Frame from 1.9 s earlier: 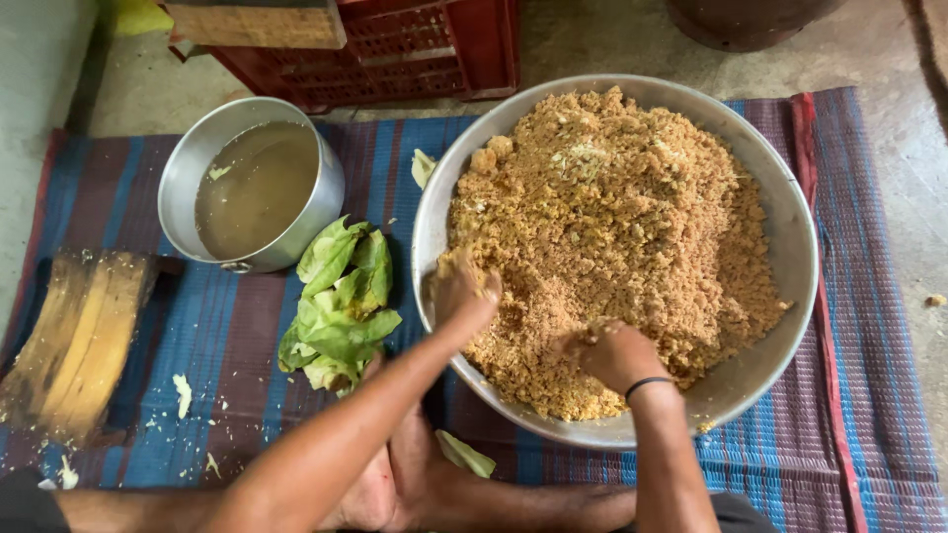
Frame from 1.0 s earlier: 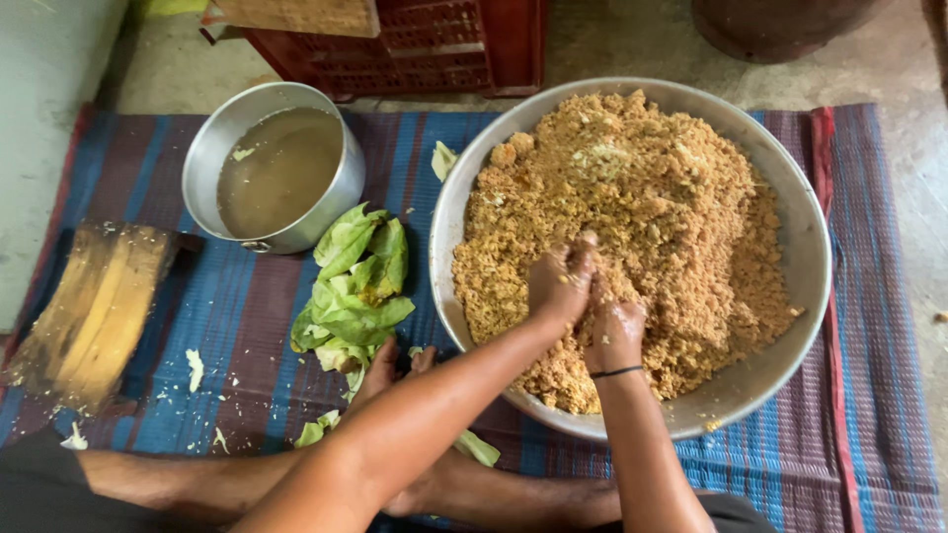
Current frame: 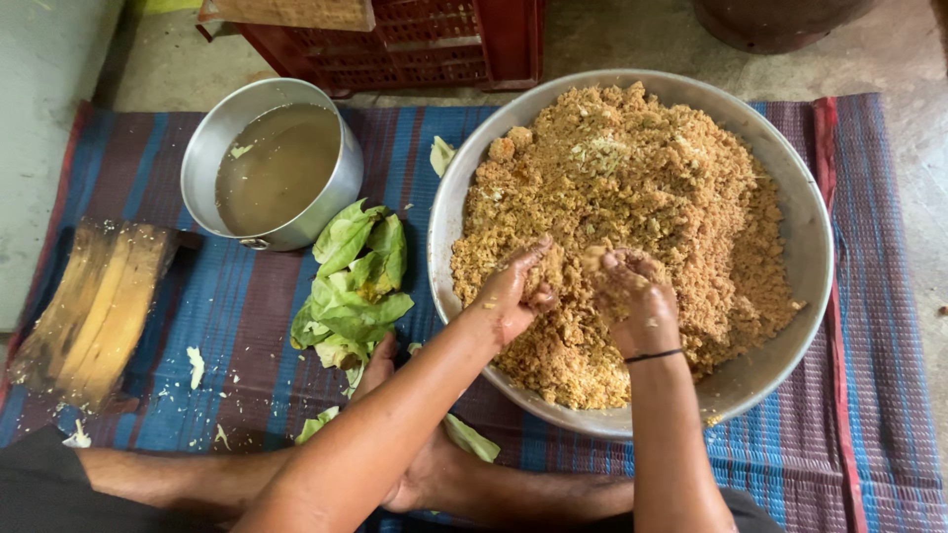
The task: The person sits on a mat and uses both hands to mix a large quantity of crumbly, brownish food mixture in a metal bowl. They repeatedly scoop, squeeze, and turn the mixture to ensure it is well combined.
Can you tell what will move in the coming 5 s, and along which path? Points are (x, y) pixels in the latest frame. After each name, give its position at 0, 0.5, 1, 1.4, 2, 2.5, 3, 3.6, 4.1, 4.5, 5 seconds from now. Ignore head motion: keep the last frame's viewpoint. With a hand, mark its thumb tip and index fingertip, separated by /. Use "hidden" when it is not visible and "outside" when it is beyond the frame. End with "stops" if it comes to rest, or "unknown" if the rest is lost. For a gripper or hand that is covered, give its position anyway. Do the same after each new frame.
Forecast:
small brown mixture ball: (542, 275) (528, 275) (528, 288) (529, 285) (534, 269) (544, 274) (521, 293) (523, 295) (518, 295) (525, 270) (535, 277)
small brown mixture ball: (610, 272) (603, 267) (627, 295) (629, 283) (627, 275) (604, 266) (628, 284) (638, 293) (635, 298) (641, 275) (622, 269)
left hand: (539, 244)/(543, 249) (534, 239)/(538, 253) (520, 237)/(534, 268) (529, 239)/(536, 263) (524, 234)/(545, 247) (526, 241)/(544, 251) (516, 239)/(519, 275) (529, 239)/(524, 274) (522, 242)/(520, 275) (522, 235)/(535, 253) (520, 247)/(538, 253)
right hand: (634, 255)/(620, 254) (634, 244)/(619, 255) (671, 240)/(648, 281) (659, 242)/(640, 265) (648, 245)/(632, 250) (640, 245)/(624, 249) (649, 244)/(636, 265) (663, 241)/(647, 271) (656, 248)/(645, 276) (658, 244)/(637, 254) (647, 246)/(628, 248)

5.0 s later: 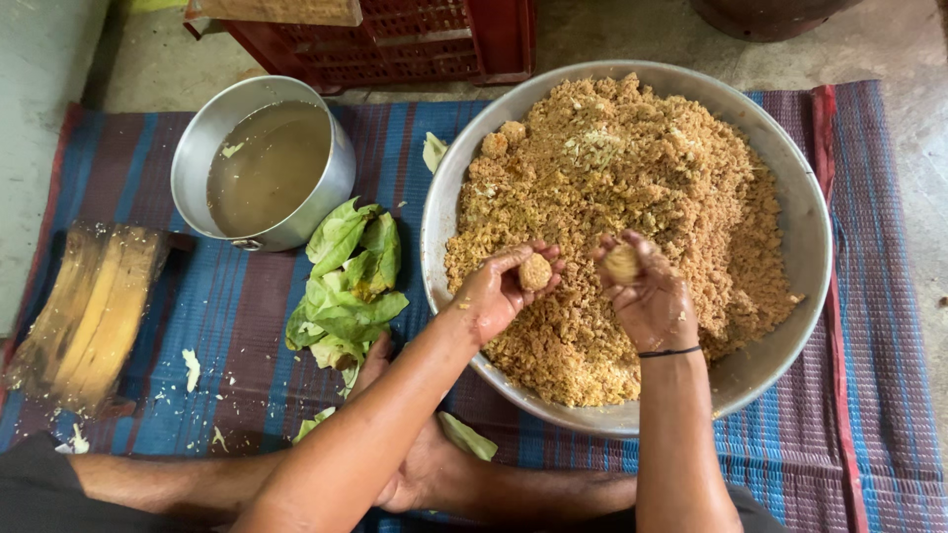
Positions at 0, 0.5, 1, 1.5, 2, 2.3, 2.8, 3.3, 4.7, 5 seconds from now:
small brown mixture ball: (535, 272) (536, 274) (514, 278) (546, 302) (543, 305) hidden hidden hidden (563, 232) (541, 238)
small brown mixture ball: (622, 264) (619, 262) (655, 278) (563, 271) (550, 271) hidden hidden hidden (577, 280) (602, 254)
left hand: (519, 243)/(537, 248) (529, 240)/(536, 254) (512, 232)/(518, 261) (558, 242)/(577, 274) (537, 245)/(569, 263) (544, 237)/(575, 252) (560, 242)/(571, 241) (579, 256)/(580, 253) (569, 238)/(573, 232) (533, 214)/(547, 208)
right hand: (648, 239)/(629, 242) (664, 234)/(631, 246) (683, 236)/(663, 256) (724, 255)/(746, 260) (699, 239)/(705, 231) (627, 242)/(624, 231) (639, 225)/(621, 239) (637, 227)/(592, 240) (621, 242)/(586, 256) (628, 243)/(623, 247)

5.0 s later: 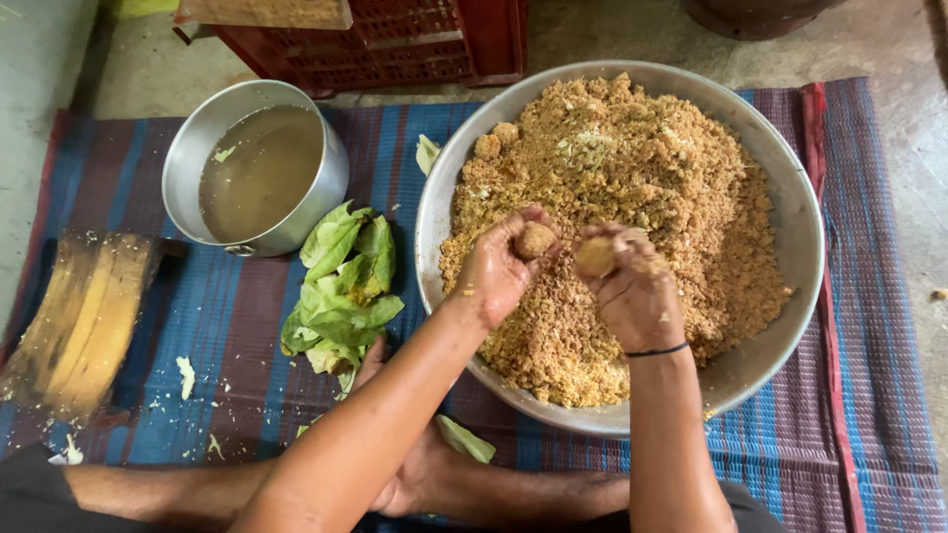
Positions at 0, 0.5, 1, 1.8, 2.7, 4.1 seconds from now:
crumbly brown food mixture: (606, 235) (606, 235) (606, 235) (615, 237) (576, 229) (603, 222)
small brown mixture ball: (535, 240) (529, 261) (544, 263) (527, 255) (504, 149) (504, 149)
small brown mixture ball: (595, 256) (606, 255) (623, 254) (541, 227) (526, 127) (526, 127)
left hand: (527, 216)/(541, 210) (520, 220)/(542, 240) (533, 227)/(548, 245) (533, 191)/(550, 220) (515, 266)/(518, 260) (529, 227)/(516, 267)
right hand: (621, 245)/(616, 249) (641, 244)/(619, 248) (654, 227)/(626, 233) (637, 243)/(624, 243) (609, 278)/(591, 268) (592, 305)/(607, 323)

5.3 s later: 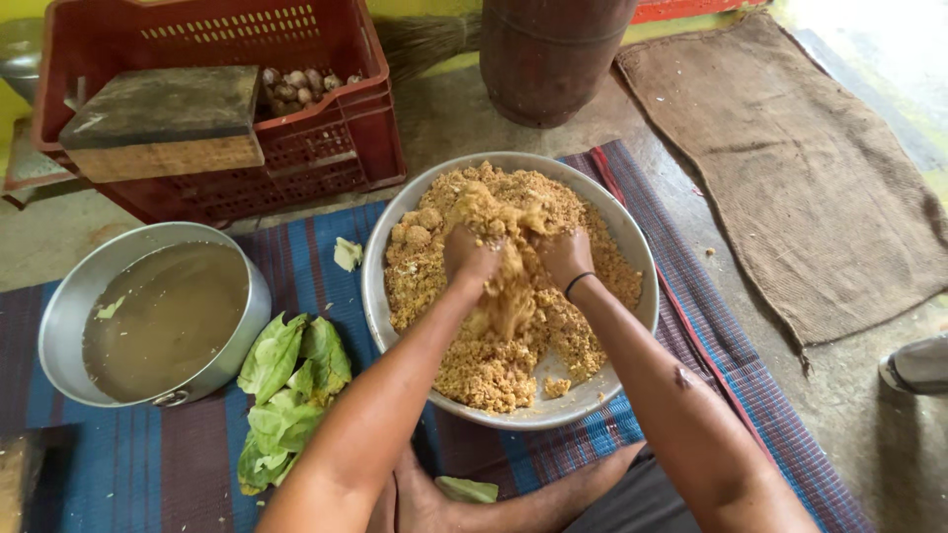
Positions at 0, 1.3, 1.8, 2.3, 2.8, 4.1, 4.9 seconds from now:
left hand: (493, 252)/(479, 238) (479, 357)/(469, 351) (448, 339)/(444, 324) (489, 292)/(442, 285) (486, 276)/(462, 302) (513, 268)/(484, 271) (440, 269)/(420, 276)
right hand: (542, 249)/(544, 256) (510, 278)/(528, 282) (486, 373)/(502, 370) (562, 310)/(564, 325) (515, 291)/(503, 313) (575, 291)/(584, 269) (542, 294)/(551, 304)

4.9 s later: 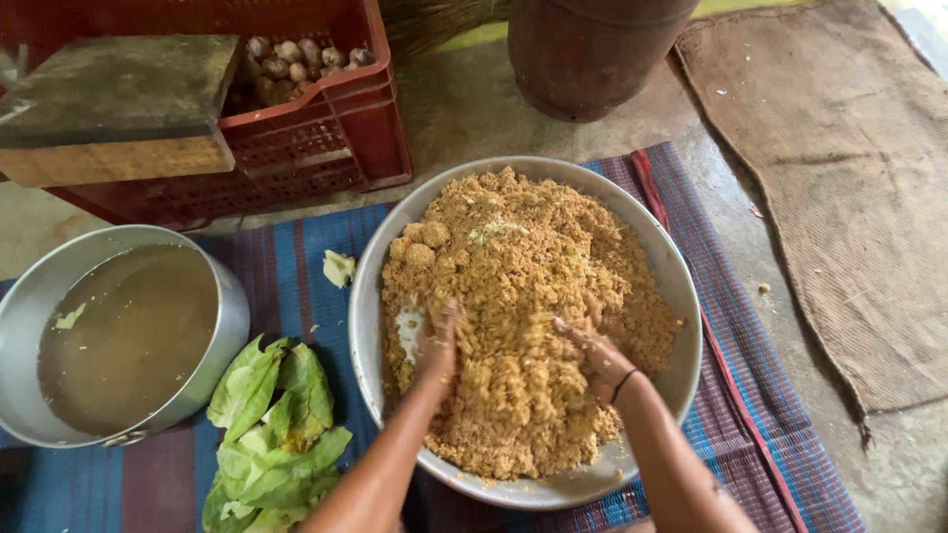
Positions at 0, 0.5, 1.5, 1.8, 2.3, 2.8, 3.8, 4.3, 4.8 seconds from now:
crumbly brown food mixture: (518, 318) (521, 317) (538, 342) (535, 336) (528, 328) (531, 312) (531, 335) (529, 333) (530, 323)
left hand: (450, 305)/(427, 300) (495, 295)/(473, 305) (551, 304)/(487, 271) (551, 328)/(541, 323) (536, 342)/(529, 336) (481, 340)/(461, 353) (559, 292)/(536, 286) (577, 317)/(564, 316) (488, 386)/(457, 406)
right hand: (565, 332)/(573, 336) (554, 319)/(541, 316) (590, 325)/(588, 308) (581, 356)/(580, 333) (599, 402)/(582, 394) (533, 387)/(511, 386) (615, 303)/(609, 287) (619, 329)/(629, 299) (565, 416)/(561, 430)

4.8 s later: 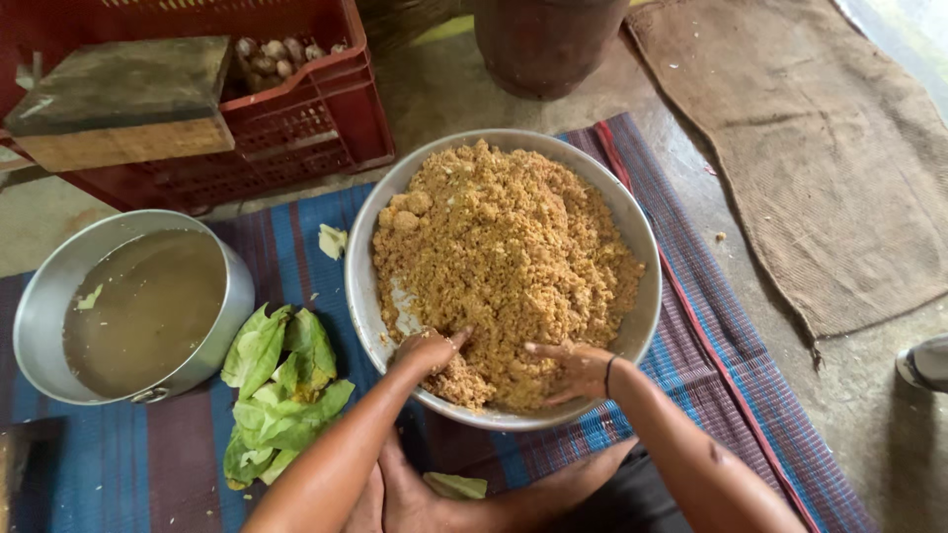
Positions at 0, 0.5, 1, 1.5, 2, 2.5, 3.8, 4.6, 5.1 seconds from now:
crumbly brown food mixture: (502, 271) (501, 257) (503, 273) (498, 284) (495, 271) (496, 270) (504, 268) (483, 260) (485, 273)
left hand: (469, 330)/(444, 356) (438, 306)/(432, 320) (483, 256)/(443, 260) (527, 197)/(513, 184) (525, 235)/(498, 216) (464, 301)/(398, 277) (436, 284)/(416, 277) (436, 330)/(423, 296) (435, 331)/(433, 308)
right hand: (537, 345)/(537, 364) (484, 336)/(471, 341) (505, 274)/(503, 261) (576, 215)/(571, 202) (572, 243)/(583, 212) (539, 183)/(551, 165) (458, 358)/(456, 336) (571, 243)/(551, 257) (554, 228)/(542, 232)

